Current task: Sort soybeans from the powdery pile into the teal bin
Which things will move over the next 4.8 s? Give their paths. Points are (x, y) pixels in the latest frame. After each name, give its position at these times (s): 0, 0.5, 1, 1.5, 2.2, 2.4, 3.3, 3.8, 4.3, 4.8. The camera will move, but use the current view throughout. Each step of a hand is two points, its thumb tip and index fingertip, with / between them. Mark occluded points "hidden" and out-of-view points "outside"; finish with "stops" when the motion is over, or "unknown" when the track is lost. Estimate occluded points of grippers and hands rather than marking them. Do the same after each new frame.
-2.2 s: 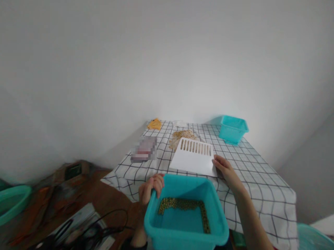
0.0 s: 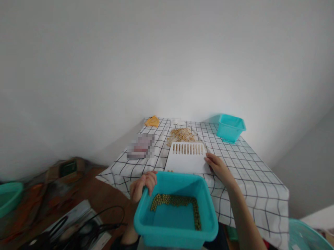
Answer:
white slotted plastic scraper: (187, 158) (195, 151) (198, 149) (198, 149) (197, 151) (196, 151) (193, 154) (191, 159) (205, 144) (212, 144)
right hand: (205, 159)/(203, 159) (213, 156)/(209, 155) (215, 155)/(212, 154) (215, 155)/(212, 154) (213, 155)/(211, 155) (213, 155)/(211, 156) (211, 156)/(210, 157) (208, 158)/(206, 158) (217, 153)/(215, 152) (218, 153)/(219, 153)

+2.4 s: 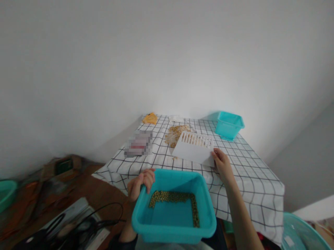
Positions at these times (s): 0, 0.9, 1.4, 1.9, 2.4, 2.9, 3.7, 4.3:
white slotted plastic scraper: (195, 149) (192, 151) (190, 156) (203, 141) (211, 141) (209, 143) (203, 143) (200, 143)
right hand: (212, 152)/(210, 153) (210, 153)/(208, 154) (207, 155)/(205, 155) (216, 151)/(214, 150) (216, 150)/(217, 150) (214, 150)/(215, 150) (211, 152)/(212, 149) (210, 153)/(211, 150)

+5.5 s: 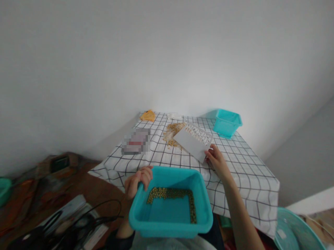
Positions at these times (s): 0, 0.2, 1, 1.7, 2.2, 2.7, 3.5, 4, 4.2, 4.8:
teal plastic bin: (171, 202) (171, 202) (164, 203) stops
white slotted plastic scraper: (194, 142) (192, 142) (189, 142) (188, 142) (186, 143) (188, 143) (184, 146) stops
left hand: (139, 172)/(144, 191) (139, 171)/(144, 191) (133, 169)/(136, 192) (134, 168)/(136, 190) stops
right hand: (205, 151)/(205, 147) (204, 152)/(203, 147) (202, 151)/(201, 148) (202, 152)/(200, 148) (201, 153)/(200, 150) (203, 153)/(201, 151) (201, 155)/(199, 152) stops

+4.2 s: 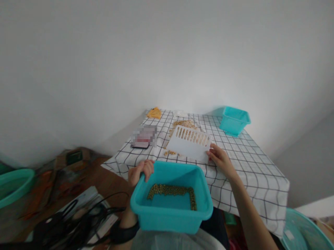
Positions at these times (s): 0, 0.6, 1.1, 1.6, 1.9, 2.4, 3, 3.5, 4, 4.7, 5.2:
teal plastic bin: (172, 197) (172, 196) (171, 195) (172, 195) (172, 195) (171, 196) (171, 196) (171, 196) (165, 209) (165, 202) (166, 204)
white slotted plastic scraper: (190, 144) (189, 144) (190, 143) (189, 145) (189, 146) (189, 146) (189, 145) (197, 140) (189, 143) (188, 145) (186, 149)
left hand: (143, 161)/(146, 182) (143, 161)/(146, 182) (144, 161)/(145, 182) (144, 161)/(146, 182) (143, 160)/(146, 182) (143, 160)/(146, 183) (143, 161)/(146, 183) (143, 161)/(145, 182) (138, 169)/(138, 190) stops

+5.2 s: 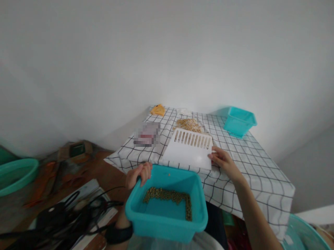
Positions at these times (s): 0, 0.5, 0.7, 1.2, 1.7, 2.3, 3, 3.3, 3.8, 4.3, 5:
teal plastic bin: (168, 202) (175, 197) (176, 197) (175, 196) (176, 196) (176, 196) (176, 196) (176, 196) (176, 196) (172, 198) (166, 200)
white slotted plastic scraper: (189, 148) (202, 138) (201, 139) (198, 141) (197, 140) (196, 141) (197, 140) (195, 141) (198, 140) (195, 139) (186, 138)
left hand: (141, 164)/(141, 188) (149, 158)/(148, 179) (149, 157)/(148, 179) (151, 158)/(148, 179) (151, 157)/(149, 179) (151, 157)/(149, 179) stops
right hand: (209, 156)/(208, 152) (216, 148)/(216, 146) (215, 148)/(215, 146) (212, 150)/(211, 148) (212, 151)/(211, 147) (212, 151)/(210, 148) (212, 151)/(211, 148) (210, 152)/(209, 149) (212, 151)/(211, 148) (208, 151)/(207, 148) (201, 146)/(201, 145)

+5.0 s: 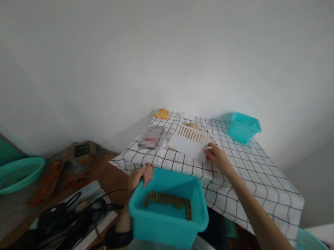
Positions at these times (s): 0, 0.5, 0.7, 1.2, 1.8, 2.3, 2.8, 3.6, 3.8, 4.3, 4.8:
teal plastic bin: (169, 206) (166, 207) (171, 211) (182, 202) (193, 199) (191, 204) (194, 198) (194, 204) stops
white slotted plastic scraper: (189, 142) (193, 147) (209, 138) (202, 144) (224, 124) (226, 125) (225, 128) (211, 138) (211, 138) (208, 141) (219, 129)
left hand: (145, 165)/(143, 188) (144, 166)/(141, 189) (144, 165)/(141, 188) (159, 159)/(156, 180) (166, 157)/(166, 179) (167, 161)/(165, 183) (166, 155)/(167, 178) (167, 160)/(168, 183) (167, 161)/(168, 185) stops
right hand: (205, 152)/(205, 151) (213, 154)/(211, 152) (225, 148)/(223, 144) (219, 152)/(219, 149) (230, 137)/(232, 135) (231, 138)/(233, 136) (231, 137)/(233, 137) (222, 137)/(222, 135) (222, 137)/(222, 136) (219, 139)/(220, 138) (227, 136)/(228, 133)

